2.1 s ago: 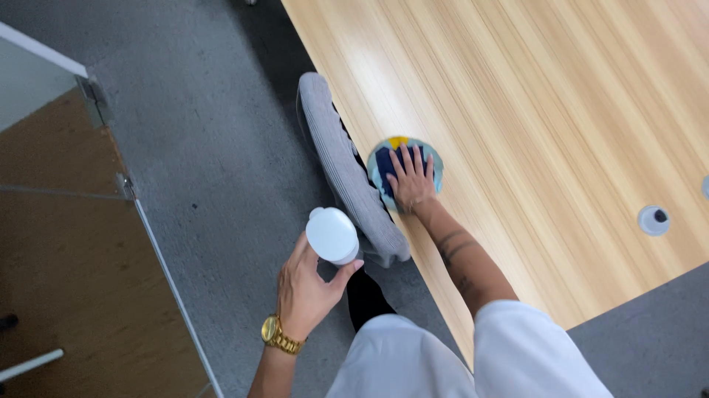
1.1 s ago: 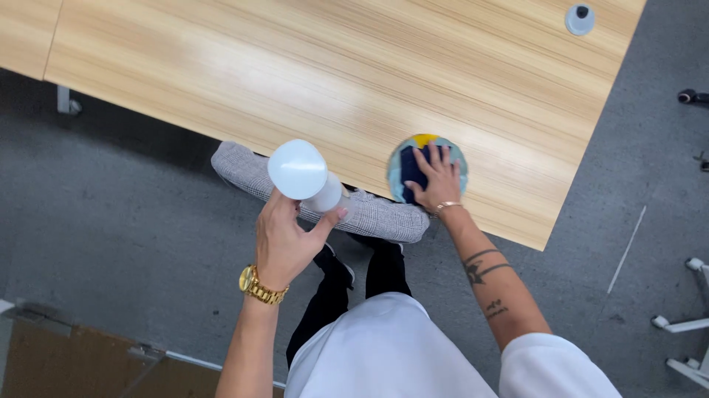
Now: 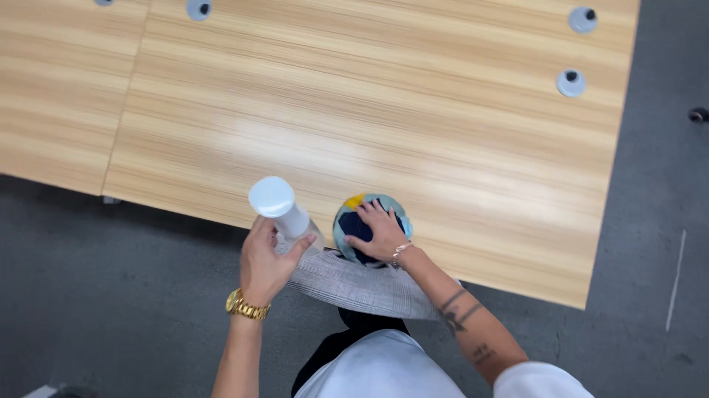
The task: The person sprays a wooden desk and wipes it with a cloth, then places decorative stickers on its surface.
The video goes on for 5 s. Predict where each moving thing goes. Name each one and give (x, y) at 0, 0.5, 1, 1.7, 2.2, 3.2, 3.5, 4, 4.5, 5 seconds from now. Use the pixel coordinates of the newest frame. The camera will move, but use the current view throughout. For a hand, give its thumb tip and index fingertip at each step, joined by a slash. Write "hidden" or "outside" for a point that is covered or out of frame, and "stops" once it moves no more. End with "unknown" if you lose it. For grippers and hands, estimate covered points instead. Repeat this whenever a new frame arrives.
white and clear spray bottle: (289, 218) (333, 196) (290, 195) (224, 228) (213, 248) (274, 200) (251, 186) (214, 184) (287, 204) (259, 165)
left hand: (314, 238)/(288, 212) (318, 223)/(292, 188) (211, 215)/(205, 191) (161, 222)/(164, 200) (164, 230)/(168, 211) (118, 210)/(125, 195) (114, 208)/(122, 192) (148, 192)/(149, 169) (226, 183)/(236, 155) (244, 181)/(261, 163)
right hand: (353, 246)/(353, 208) (315, 185)/(328, 157) (276, 182)/(294, 163) (218, 206)/(235, 203) (213, 228)/(236, 221) (277, 177)/(305, 184) (251, 162)/(284, 166) (210, 161)/(237, 158) (292, 186)/(327, 190) (240, 155)/(277, 140)

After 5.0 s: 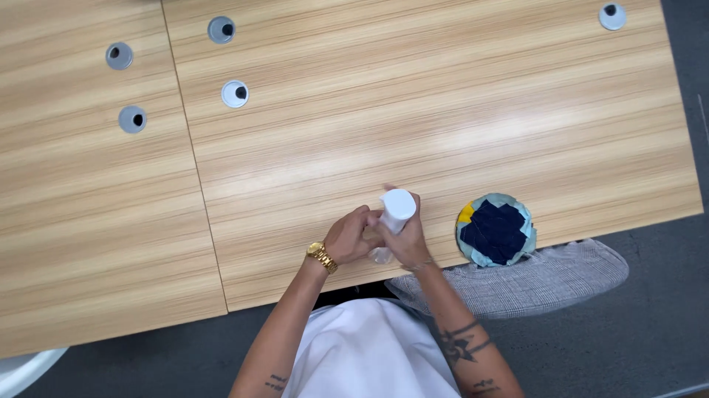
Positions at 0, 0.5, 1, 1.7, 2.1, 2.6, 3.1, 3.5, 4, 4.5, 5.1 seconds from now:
white and clear spray bottle: (391, 222) (288, 216) (211, 273) (197, 272) (208, 263) (209, 256) (140, 250) (132, 252) stops
round blue patchwork cloth: (495, 230) (463, 205) (273, 265) (318, 232) (307, 272) (414, 192) (245, 260) (369, 193) (249, 210) (361, 203) (246, 160)
left hand: (384, 244)/(384, 218) (302, 231)/(284, 216) (228, 285)/(209, 268) (218, 285)/(200, 269) (226, 277)/(209, 261) (225, 269)/(209, 257) (165, 254)/(152, 255) (167, 254)/(143, 256) (229, 243)/(219, 228) (262, 221)/(236, 199) (225, 210)/(215, 192)
right hand: (374, 222)/(396, 191) (444, 201)/(459, 181) (263, 288)/(250, 263) (305, 235)/(312, 207) (298, 284)/(294, 257) (405, 181)/(426, 163) (236, 275)/(225, 253) (363, 197)/(369, 170) (238, 221)/(236, 192) (357, 216)/(351, 184) (243, 183)/(230, 155)

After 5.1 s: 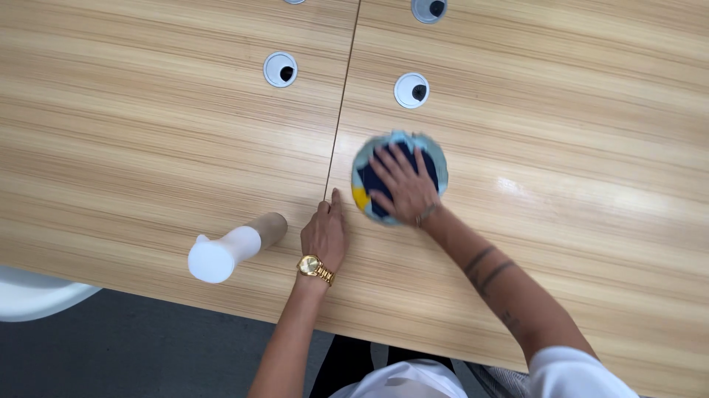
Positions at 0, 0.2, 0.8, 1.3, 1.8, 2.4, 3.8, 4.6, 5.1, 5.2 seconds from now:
round blue patchwork cloth: (399, 178) (386, 92) (381, 220) (417, 229) (478, 82) (481, 79) (520, 154) (574, 129) (518, 249) (503, 275)
left hand: (340, 215)/(335, 190) (342, 200)/(333, 180) (366, 240)/(354, 210) (403, 240)/(394, 208) (459, 96)/(457, 56) (460, 92)/(464, 52) (493, 163)/(512, 126) (547, 130)/(562, 98) (493, 249)/(513, 219) (477, 275)/(499, 245)
right hand: (372, 194)/(371, 157) (354, 106)/(358, 67) (365, 243)/(359, 210) (411, 251)/(402, 216) (469, 103)/(468, 59) (470, 96)/(474, 56) (500, 173)/(515, 134) (562, 143)/(576, 106) (503, 264)/(520, 233) (488, 287)/(505, 256)

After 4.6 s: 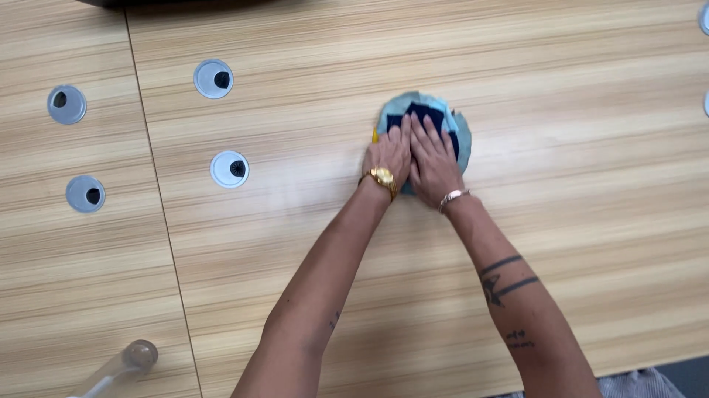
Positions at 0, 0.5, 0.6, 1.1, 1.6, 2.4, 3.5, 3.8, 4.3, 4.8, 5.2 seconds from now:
round blue patchwork cloth: (422, 140) (415, 275) (410, 305) (419, 308) (454, 138) (287, 143) (266, 325) (220, 212) (233, 71) (224, 179) (247, 294)
left hand: (405, 145)/(404, 112) (397, 279)/(403, 244) (391, 311)/(398, 275) (402, 316)/(404, 280) (439, 147)/(439, 107) (272, 159)/(255, 126) (271, 340)/(238, 322) (225, 225)/(188, 208) (236, 89)/(199, 59) (223, 199)/(194, 173) (250, 308)/(220, 287)
right hand: (412, 160)/(409, 123) (403, 297)/(406, 261) (398, 324)/(402, 289) (398, 329)/(408, 293) (431, 159)/(443, 115) (272, 173)/(265, 126) (261, 354)/(236, 326) (215, 238)/(182, 213) (228, 97)/(200, 64) (215, 206)/(193, 172) (240, 328)/(214, 296)

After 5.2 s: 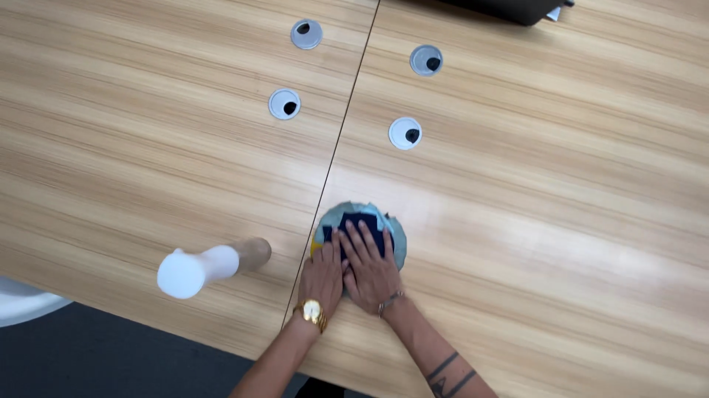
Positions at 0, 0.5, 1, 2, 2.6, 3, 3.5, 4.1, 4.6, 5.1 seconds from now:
white and clear spray bottle: (216, 263) (216, 263) (216, 263) (216, 263) (216, 263) (216, 263) (216, 263) (216, 263) (251, 262) outside
round blue patchwork cloth: (359, 245) (462, 297) (658, 261) (558, 97) (581, 111) (366, 62) (322, 169) (304, 310) outside outside
left hand: (346, 262)/(333, 231) (416, 306)/(406, 267) (453, 249)/(445, 216) (430, 174)/(422, 150) (406, 162)/(395, 139) (372, 180)/(359, 157) (343, 260)/(337, 240) outside unknown
right hand: (347, 271)/(342, 231) (444, 308)/(452, 277) (643, 253)/(675, 238) (531, 103)/(551, 72) (560, 116)/(582, 87) (347, 76)/(347, 45) (310, 187)/(300, 156) (272, 356)/(275, 287) unknown

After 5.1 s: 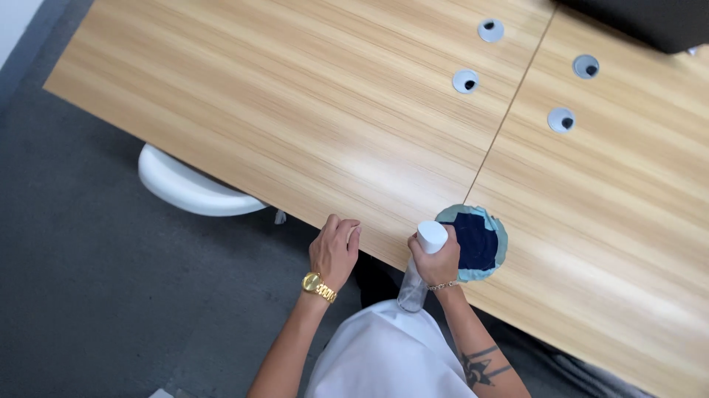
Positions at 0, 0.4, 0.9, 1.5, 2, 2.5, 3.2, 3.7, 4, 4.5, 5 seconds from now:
white and clear spray bottle: (421, 265) (410, 262) (359, 267) (337, 278) (288, 249) (351, 273) (333, 260) (296, 216) (280, 202) (267, 200) (277, 202)
round blue patchwork cloth: (469, 242) (469, 242) (469, 242) (469, 242) (469, 242) (469, 242) (469, 242) (447, 250) (368, 216) (340, 227) (440, 286)
left hand: (358, 229)/(355, 224) (340, 205)/(340, 201) (291, 209)/(294, 208) (274, 215)/(277, 216) (251, 202)/(254, 201) (264, 208)/(267, 208) (296, 282)/(310, 252) (274, 235)/(273, 212) (269, 219)/(262, 197) (258, 216)/(253, 192) (270, 215)/(262, 193)
right hand: (411, 237)/(420, 233) (401, 235)/(408, 224) (338, 242)/(354, 242) (324, 259)/(343, 264) (260, 230)/(274, 224) (340, 254)/(359, 265) (315, 239)/(331, 241) (424, 241)/(446, 237) (344, 217)/(358, 201) (318, 220)/(336, 201) (417, 269)/(447, 265)

